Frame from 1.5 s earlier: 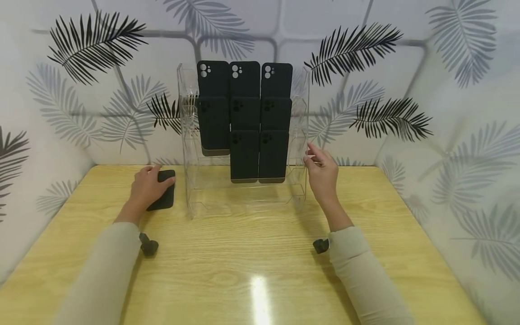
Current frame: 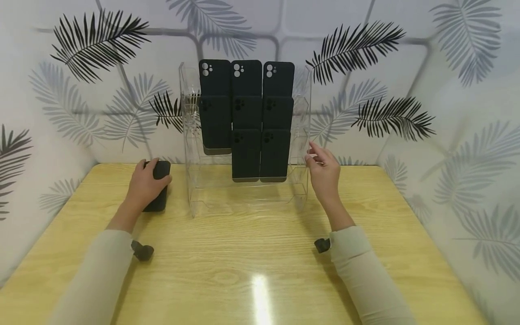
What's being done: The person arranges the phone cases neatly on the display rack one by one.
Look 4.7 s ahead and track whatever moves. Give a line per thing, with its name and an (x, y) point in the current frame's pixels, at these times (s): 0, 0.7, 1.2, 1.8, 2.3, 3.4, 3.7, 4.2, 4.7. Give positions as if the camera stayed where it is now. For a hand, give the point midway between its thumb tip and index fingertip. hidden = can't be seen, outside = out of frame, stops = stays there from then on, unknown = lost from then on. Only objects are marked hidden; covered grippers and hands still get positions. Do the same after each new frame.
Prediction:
black phone case: (156, 186) (154, 178) (170, 159) (201, 143) (210, 141) (217, 155) stops
left hand: (173, 166) (169, 155) (184, 138) (209, 125) (219, 124) (224, 138) stops

